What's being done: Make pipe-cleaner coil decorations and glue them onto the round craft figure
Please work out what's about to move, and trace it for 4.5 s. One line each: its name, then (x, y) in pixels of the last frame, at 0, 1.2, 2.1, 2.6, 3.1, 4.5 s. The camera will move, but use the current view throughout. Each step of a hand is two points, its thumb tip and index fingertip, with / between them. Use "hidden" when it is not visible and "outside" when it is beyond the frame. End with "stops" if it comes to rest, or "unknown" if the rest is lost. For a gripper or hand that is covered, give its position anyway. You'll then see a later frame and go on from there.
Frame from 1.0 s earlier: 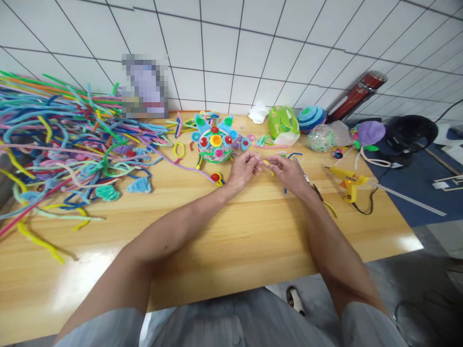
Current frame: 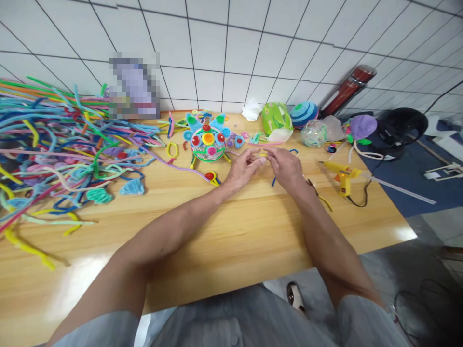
short yellow pipe cleaner: (263, 153) (293, 152) (297, 153) (272, 161) stops
dark blue pipe cleaner: (274, 180) (274, 180) (274, 180) (274, 180) (269, 149) (294, 145)
left hand: (264, 158)/(262, 157) (257, 152)/(254, 164) (271, 164)/(265, 171) (263, 151)/(256, 168) (261, 149)/(255, 167) (263, 156)/(255, 169)
right hand: (268, 156)/(261, 150) (291, 143)/(292, 139) (297, 140)/(295, 147) (290, 148)/(294, 135) (273, 158)/(271, 162) (305, 144)/(299, 140)

